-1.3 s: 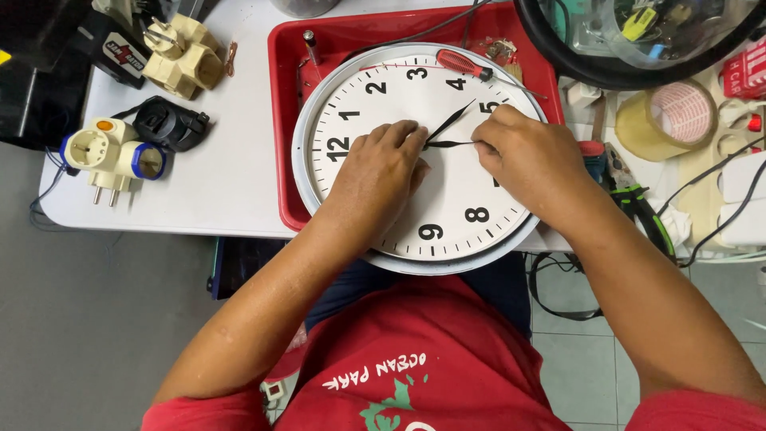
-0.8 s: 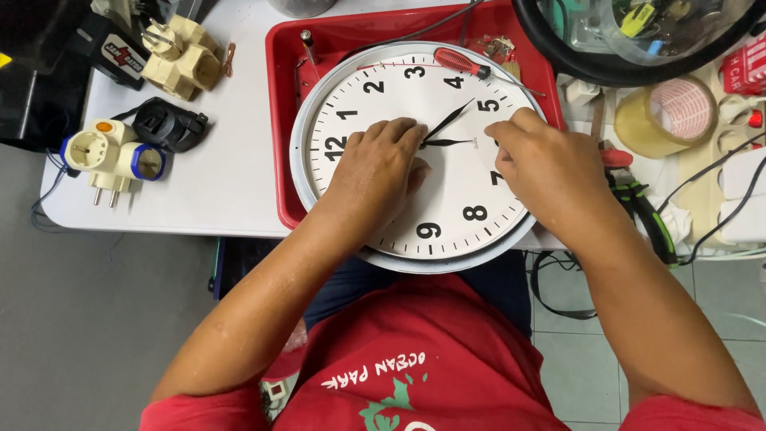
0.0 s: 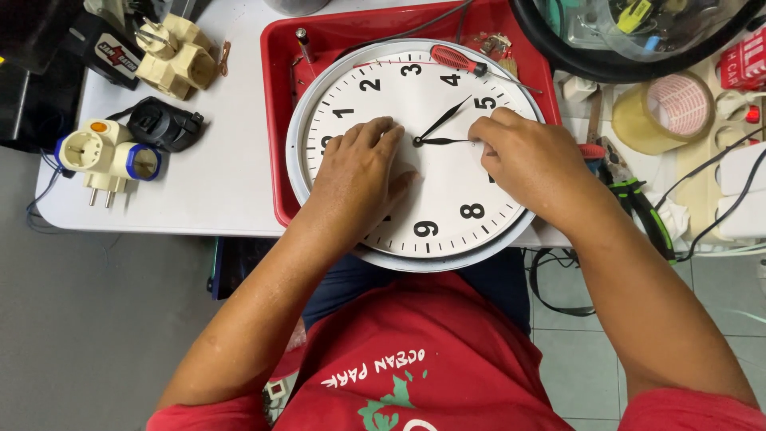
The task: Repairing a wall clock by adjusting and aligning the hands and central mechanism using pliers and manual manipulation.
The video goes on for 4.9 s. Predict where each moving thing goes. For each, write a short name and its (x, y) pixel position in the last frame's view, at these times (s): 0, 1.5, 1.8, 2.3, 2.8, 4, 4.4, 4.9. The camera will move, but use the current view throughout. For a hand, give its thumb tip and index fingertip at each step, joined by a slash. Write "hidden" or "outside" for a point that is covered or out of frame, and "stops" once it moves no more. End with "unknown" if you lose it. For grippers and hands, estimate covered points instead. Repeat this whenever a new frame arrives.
long black minute hand: (443, 120) (449, 159) (426, 174) (374, 168) (381, 160) (397, 143) (389, 143) (382, 143)
red-handled flat screwdriver: (588, 151) (601, 166) (566, 172) (499, 129) (541, 108) (521, 107) (521, 114) (522, 114)
left hand: (405, 176)/(399, 131) (334, 187)/(328, 163) (332, 187)/(329, 165) (333, 188)/(329, 164) (359, 180)/(354, 155) (383, 146)/(386, 142) (362, 144)/(367, 122) (294, 139)/(287, 119)
right hand: (497, 148)/(478, 136) (501, 175)/(481, 175) (466, 201)/(448, 196) (403, 162)/(387, 171) (434, 135)/(429, 136) (429, 139)/(420, 136) (427, 140)/(421, 140) (432, 140)/(434, 144)

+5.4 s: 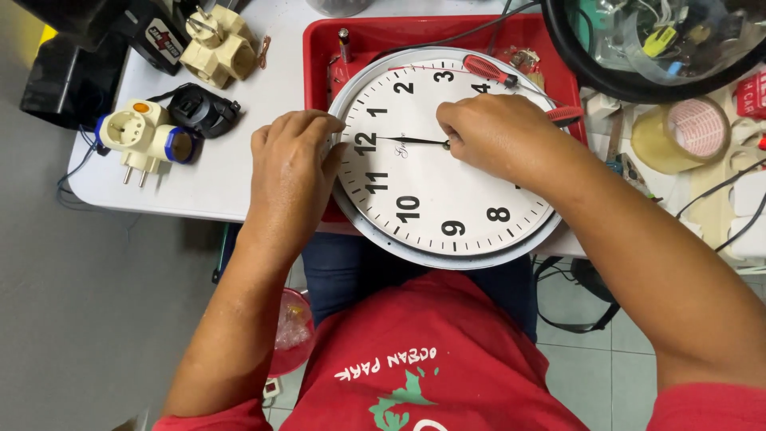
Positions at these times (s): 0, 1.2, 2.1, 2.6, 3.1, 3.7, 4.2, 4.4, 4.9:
white round wall clock: (448, 156) (448, 157) (448, 157) (448, 157) (453, 160) (457, 147) (466, 137) (468, 136) (439, 149)
long black minute hand: (413, 140) (448, 170) stops
red-handled flat screwdriver: (560, 115) (645, 287) (555, 286) (552, 287) (545, 312) (526, 283) (535, 274) (535, 271) (509, 304)
left hand: (343, 147)/(340, 128) (399, 160)/(397, 140) (420, 142)/(433, 136) (412, 146)/(439, 134) (370, 198)/(360, 235) (413, 214)/(426, 233) (443, 224)/(444, 215) (449, 229)/(448, 218) (396, 223)/(398, 234)
right hand: (463, 137)/(461, 139) (591, 275)/(580, 264) (526, 280)/(513, 273) (521, 279)/(511, 275) (558, 223)/(524, 247) (567, 181)/(537, 214) (589, 166)/(554, 192) (593, 162)/(563, 195) (524, 221)/(518, 245)

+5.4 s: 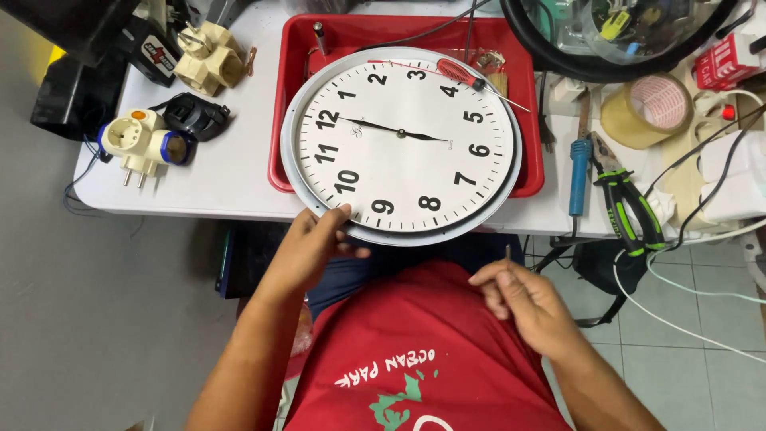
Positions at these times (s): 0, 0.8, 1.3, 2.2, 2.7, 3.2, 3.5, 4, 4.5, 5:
white round wall clock: (401, 144) (399, 133) (401, 137) (397, 132) (356, 140) (350, 125) (366, 126) (363, 120) (365, 125) (368, 126)
red-handled flat screwdriver: (509, 257) (445, 130) (465, 111) (494, 85) (529, 91) (512, 105) (541, 84) (450, 150) (432, 160) (428, 165)
red-handled screwdriver with black collar: (470, 79) (470, 79) (470, 79) (470, 68) (502, 58) hidden hidden hidden hidden hidden
left hand: (350, 208)/(351, 224) (368, 144)/(362, 138) (342, 157)/(342, 143) (364, 198)/(373, 200) (278, 221)/(295, 216) (203, 154)/(250, 152) (211, 139)/(261, 143) (222, 136)/(269, 150) (225, 138)/(267, 155) (228, 134)/(268, 158)
right hand: (500, 278)/(473, 284) (437, 132)/(441, 136) (456, 114)/(454, 107) (500, 92)/(502, 86) (531, 98)/(535, 93) (533, 121)/(527, 114) (546, 92)/(551, 82) (458, 156)/(434, 140) (456, 153)/(412, 136) (455, 157)/(402, 147)

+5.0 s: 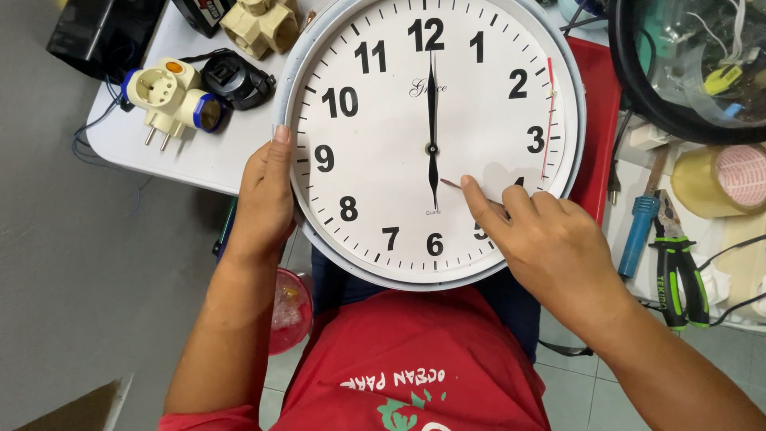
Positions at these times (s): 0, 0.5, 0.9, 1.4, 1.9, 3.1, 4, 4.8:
white round wall clock: (432, 144) (433, 146) (435, 146) (437, 148) (484, 151) (569, 234) (583, 238) (433, 94)
red-handled flat screwdriver: (494, 206) (490, 207) (493, 209) (489, 184) (653, 140) hidden hidden (635, 158)
left hand: (282, 127)/(319, 160) (284, 126)/(322, 159) (290, 123)/(314, 168) (297, 126)/(330, 164) (327, 124)/(362, 159) (584, 397)/(601, 312) (569, 360)/(581, 277) (278, 107)/(325, 128)
right hand: (527, 206)/(470, 180) (519, 203)/(461, 183) (527, 201)/(465, 186) (531, 201)/(508, 194) (633, 111)/(612, 108) outside/(696, 25) (715, 13)/(679, 36) (619, 132)/(594, 131)

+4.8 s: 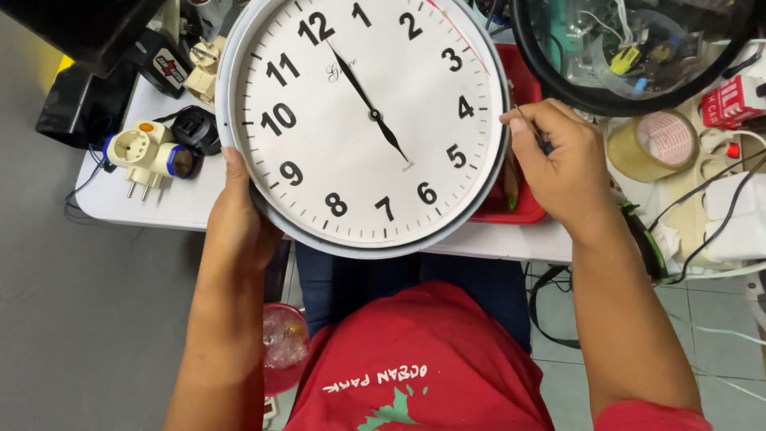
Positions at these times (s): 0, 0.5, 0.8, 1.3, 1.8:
white round wall clock: (365, 115) (374, 127) (381, 133) (362, 148) (356, 158)
red-handled flat screwdriver: (540, 139) (518, 136) (490, 87) (422, 115) (390, 131)
thin red second hand: (455, 29) (455, 29) (472, 78) (388, 114) (360, 138)
left hand: (226, 144)/(281, 159) (230, 124)/(282, 160) (238, 130)/(287, 147) (227, 137)/(272, 156) (254, 147)/(260, 157)
right hand: (520, 119)/(503, 122) (494, 124)/(495, 115) (490, 95)/(491, 98) (409, 122)/(406, 128) (387, 139)/(388, 143)

